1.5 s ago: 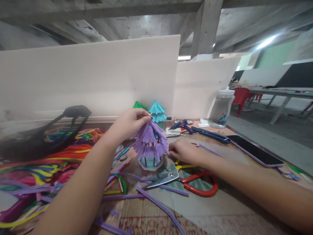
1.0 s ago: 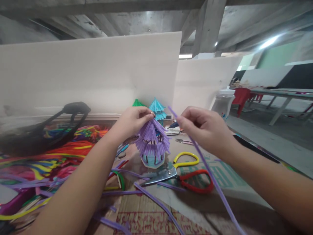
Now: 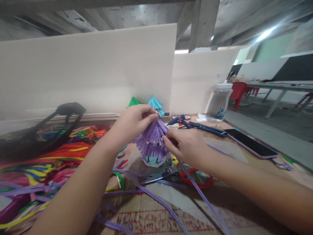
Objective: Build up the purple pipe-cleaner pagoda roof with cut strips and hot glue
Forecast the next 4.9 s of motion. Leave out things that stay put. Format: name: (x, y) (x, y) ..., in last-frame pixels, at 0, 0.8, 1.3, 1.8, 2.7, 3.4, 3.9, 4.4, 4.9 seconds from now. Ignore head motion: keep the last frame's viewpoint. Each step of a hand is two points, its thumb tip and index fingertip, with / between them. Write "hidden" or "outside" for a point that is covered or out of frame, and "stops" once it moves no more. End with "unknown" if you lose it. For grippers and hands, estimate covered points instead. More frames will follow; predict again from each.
long purple pipe cleaner: (192, 180) (183, 179) (182, 181) (181, 181) (179, 183) (178, 182) (181, 182) (175, 182) (174, 180)
left hand: (158, 115)/(157, 120) (157, 115)/(156, 120) (157, 115)/(156, 120) (156, 115)/(156, 120) (156, 132)/(160, 118) (157, 131)/(161, 117) (157, 132)/(160, 117) (157, 131)/(161, 117) (155, 129)/(159, 114)
right hand: (165, 137)/(170, 144) (165, 151)/(176, 158) (165, 149)/(170, 157) (164, 148)/(171, 157) (163, 146)/(166, 153) (165, 141)/(165, 142) (169, 139)/(161, 136) (169, 139)/(160, 137) (170, 129)/(176, 133)

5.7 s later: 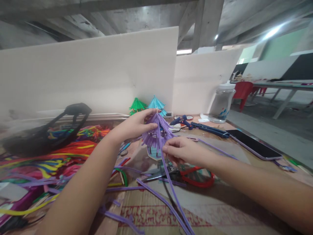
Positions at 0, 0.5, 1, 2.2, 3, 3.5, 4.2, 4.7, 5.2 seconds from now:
long purple pipe cleaner: (170, 180) (172, 179) (177, 179) (177, 179) (175, 173) (178, 174) (179, 176) (175, 177) (173, 178)
left hand: (158, 125)/(161, 112) (158, 126)/(162, 112) (159, 126)/(161, 112) (160, 130)/(160, 112) (156, 113)/(158, 115) (162, 116)/(162, 118) (162, 116)/(163, 118) (158, 116)/(160, 117) (162, 124)/(161, 116)
right hand: (162, 149)/(168, 159) (161, 146)/(163, 153) (162, 145)/(165, 153) (162, 146)/(167, 153) (168, 139)/(174, 146) (167, 146)/(166, 140) (168, 144)/(168, 144) (164, 150)/(168, 157) (162, 152)/(166, 160)

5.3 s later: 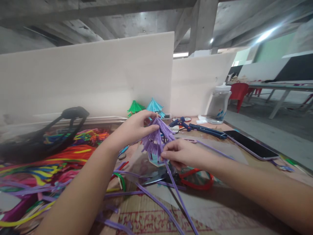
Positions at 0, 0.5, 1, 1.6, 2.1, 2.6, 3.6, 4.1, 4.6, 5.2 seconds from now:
long purple pipe cleaner: (173, 181) (178, 182) (177, 182) (179, 183) (163, 182) (165, 185) (167, 184) (167, 184) (165, 183) (180, 198)
scissors with red and yellow handles: (176, 175) (176, 175) (176, 175) (177, 174) hidden hidden (195, 149) (192, 149) (192, 149) (197, 148)
left hand: (159, 126)/(159, 119) (159, 125)/(158, 119) (157, 125)/(158, 119) (159, 119)/(158, 120) (149, 113)/(149, 115) (155, 116)/(156, 118) (152, 140)/(157, 108) (154, 141)/(158, 108) (156, 141)/(160, 107) (153, 137)/(157, 107)
right hand: (161, 155)/(166, 162) (161, 152)/(166, 160) (167, 150)/(173, 156) (191, 176)/(175, 164) unknown

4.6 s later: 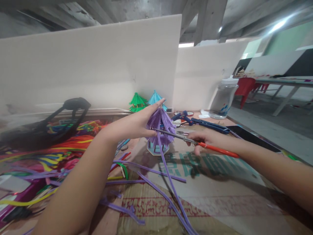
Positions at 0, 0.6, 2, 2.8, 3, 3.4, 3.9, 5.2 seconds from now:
long purple pipe cleaner: (168, 173) (183, 187) stops
scissors with red and yellow handles: (195, 142) (199, 141) hidden (202, 137) stops
left hand: (158, 133)/(163, 99) (156, 129)/(160, 99) (159, 114)/(162, 110) (159, 109)/(158, 114) (160, 110)/(159, 114) (160, 110)/(158, 114) (159, 111)/(159, 112) (155, 104)/(154, 110)
right hand: (190, 152)/(191, 148) (197, 151)/(194, 146) unknown

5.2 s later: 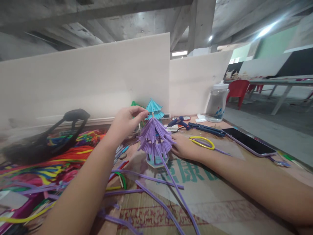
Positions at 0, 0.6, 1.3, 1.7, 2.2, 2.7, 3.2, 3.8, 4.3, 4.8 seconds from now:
left hand: (149, 113)/(149, 118) (155, 120)/(152, 121) (146, 111)/(146, 108) (155, 117)/(154, 120) (156, 118)/(155, 121) (155, 118)/(154, 121) (155, 118)/(154, 122) (160, 120)/(159, 122) (162, 121)/(161, 123) (159, 120)/(158, 122)
right hand: (169, 147)/(167, 145) (169, 147)/(167, 145) (171, 140)/(171, 142) (168, 138)/(165, 131) (169, 130)/(171, 134) (175, 124)/(170, 124) (184, 127)/(186, 134) (168, 136)/(164, 126) (174, 126)/(176, 131) (176, 119)/(178, 122)

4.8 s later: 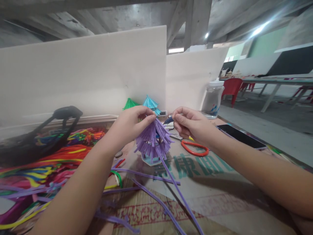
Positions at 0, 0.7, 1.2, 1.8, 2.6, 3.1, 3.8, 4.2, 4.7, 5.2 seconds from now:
left hand: (155, 116)/(155, 119) (173, 131)/(176, 124) (166, 124)/(167, 122) (165, 125)/(165, 127) (160, 120)/(164, 114) (166, 126)/(159, 129) (168, 120)/(166, 127) (174, 130)/(177, 121) (160, 111)/(157, 125) (174, 137)/(165, 137)
right hand: (172, 115)/(174, 118) (189, 98)/(164, 108) (196, 99)/(166, 106) (196, 104)/(167, 109) (172, 120)/(166, 116) (169, 129)/(162, 118) (172, 125)/(175, 132) (170, 123)/(172, 130) (175, 116)/(168, 120) (172, 134)/(167, 133)

